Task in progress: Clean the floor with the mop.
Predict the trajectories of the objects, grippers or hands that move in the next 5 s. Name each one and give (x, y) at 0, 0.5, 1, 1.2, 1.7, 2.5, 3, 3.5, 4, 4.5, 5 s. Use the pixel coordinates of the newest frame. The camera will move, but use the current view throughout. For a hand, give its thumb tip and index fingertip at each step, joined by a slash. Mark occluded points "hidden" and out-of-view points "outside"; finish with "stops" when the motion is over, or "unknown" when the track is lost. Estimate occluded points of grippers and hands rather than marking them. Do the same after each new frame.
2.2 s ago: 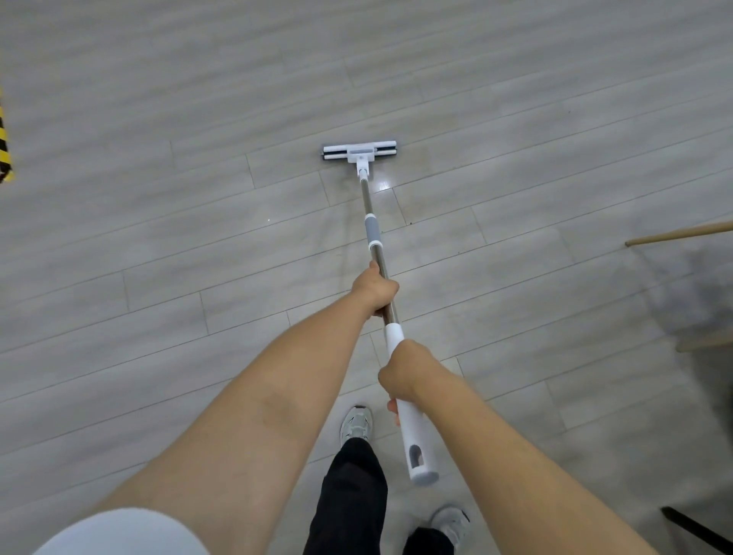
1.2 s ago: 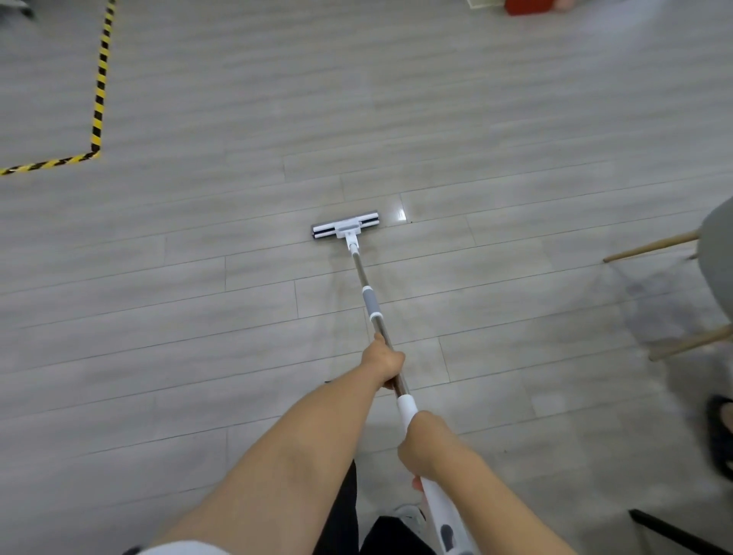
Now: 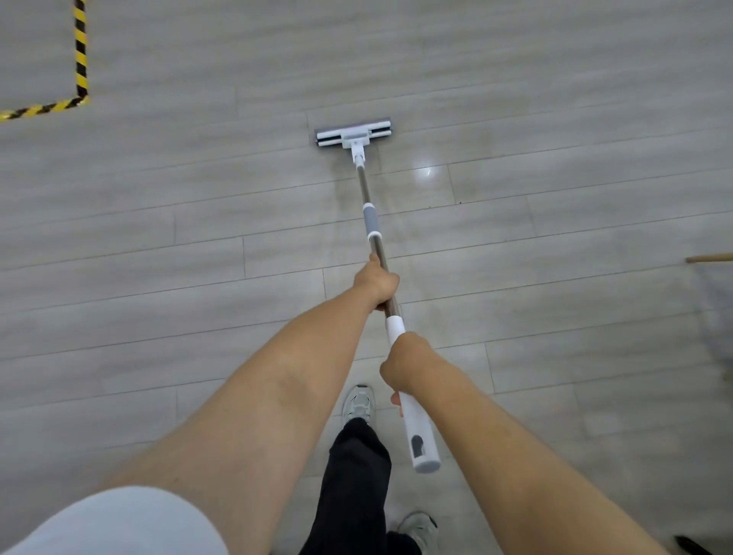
white sponge mop with metal pole: (374, 237) (382, 428) (353, 428) (321, 355) (235, 181) (205, 328) (184, 482) (158, 352) (111, 183) (96, 225) (42, 455)
left hand: (391, 279)/(378, 258) (409, 456)/(394, 427) (379, 458)/(372, 434) (350, 390)/(343, 364) (264, 222)/(263, 213) (242, 358)/(243, 349) (235, 500)/(238, 468) (204, 385)/(209, 360) (152, 225)/(157, 219) (137, 267)/(143, 257) (109, 481)/(120, 456)
right hand: (393, 366)/(402, 353) outside outside (348, 533)/(362, 505) (239, 289)/(246, 284) (202, 477)/(227, 449) outside (152, 518)/(175, 500) (100, 290)/(126, 285) (82, 342)/(108, 336) outside

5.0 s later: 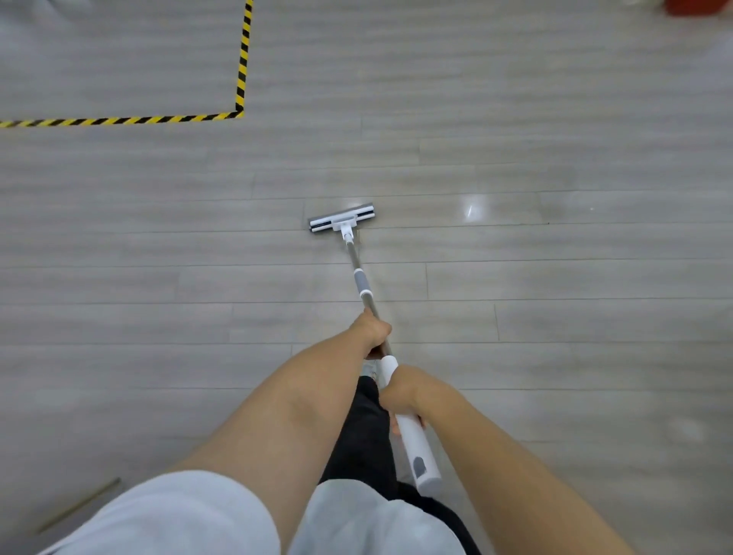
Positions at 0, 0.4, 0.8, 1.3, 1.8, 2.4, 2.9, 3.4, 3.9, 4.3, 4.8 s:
white sponge mop with metal pole: (366, 294) (363, 303) (348, 228) (338, 157) (405, 170) (588, 252) (547, 206) (592, 193) outside outside outside
left hand: (385, 330)/(379, 322) (384, 336)/(379, 328) (368, 262)/(364, 257) (357, 187)/(351, 186) (427, 198)/(421, 198) (615, 283)/(590, 278) (564, 239)/(545, 236) (609, 224)/(601, 223) outside outside outside/(708, 363)
right hand: (391, 401)/(395, 393) (396, 407)/(398, 401) (380, 304)/(378, 302) (369, 211)/(371, 213) (467, 217)/(465, 216) (727, 328)/(709, 325) (652, 267)/(638, 266) (715, 246)/(701, 245) outside outside outside

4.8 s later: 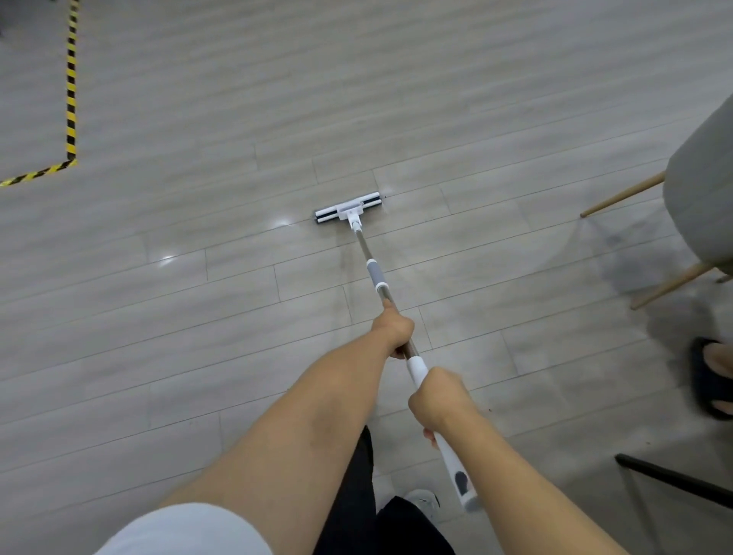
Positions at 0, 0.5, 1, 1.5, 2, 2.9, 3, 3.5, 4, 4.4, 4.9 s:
white sponge mop with metal pole: (381, 287) (379, 181) (399, 232) (447, 400) (456, 384) (437, 166) (431, 177) (433, 265) (440, 450) (436, 531) (438, 512)
left hand: (403, 327)/(390, 302) (397, 215)/(387, 202) (418, 273)/(412, 264) (476, 453)/(464, 417) (471, 412)/(464, 402) (446, 196)/(442, 198) (439, 210)/(433, 213) (439, 300)/(425, 277) (457, 486)/(432, 442) outside/(429, 511) outside/(448, 523)
right hand: (427, 402)/(430, 390) (415, 254)/(417, 252) (440, 330)/(442, 320) outside (530, 553)/outside (441, 209)/(437, 212) (434, 219)/(430, 228) (441, 323)/(437, 346) outside outside outside

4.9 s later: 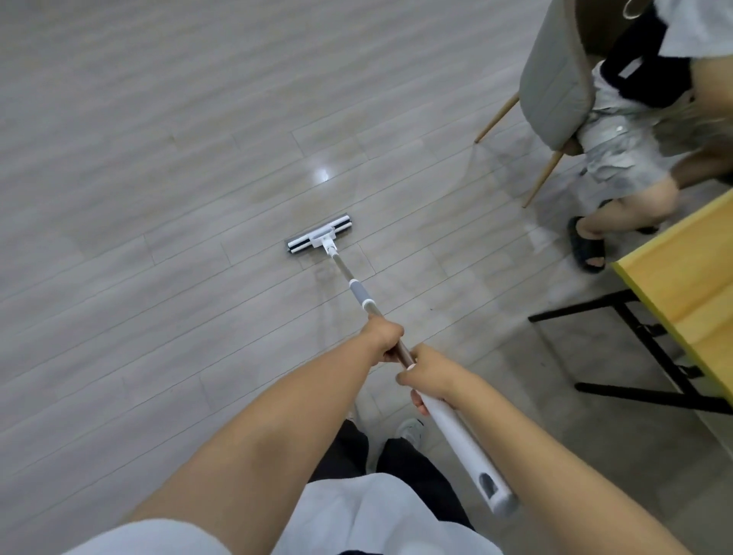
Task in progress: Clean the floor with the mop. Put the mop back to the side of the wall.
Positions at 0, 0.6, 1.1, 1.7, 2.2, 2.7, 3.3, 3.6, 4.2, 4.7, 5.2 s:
white sponge mop with metal pole: (369, 304) (398, 315) (507, 377) (665, 491) outside outside outside outside outside outside outside
left hand: (398, 333)/(384, 328) (423, 350)/(418, 341) (537, 421)/(545, 410) (707, 540)/(706, 533) outside outside outside outside outside outside outside
right hand: (404, 379)/(404, 369) (454, 385)/(448, 354) (603, 463)/(579, 426) outside outside outside outside outside unknown

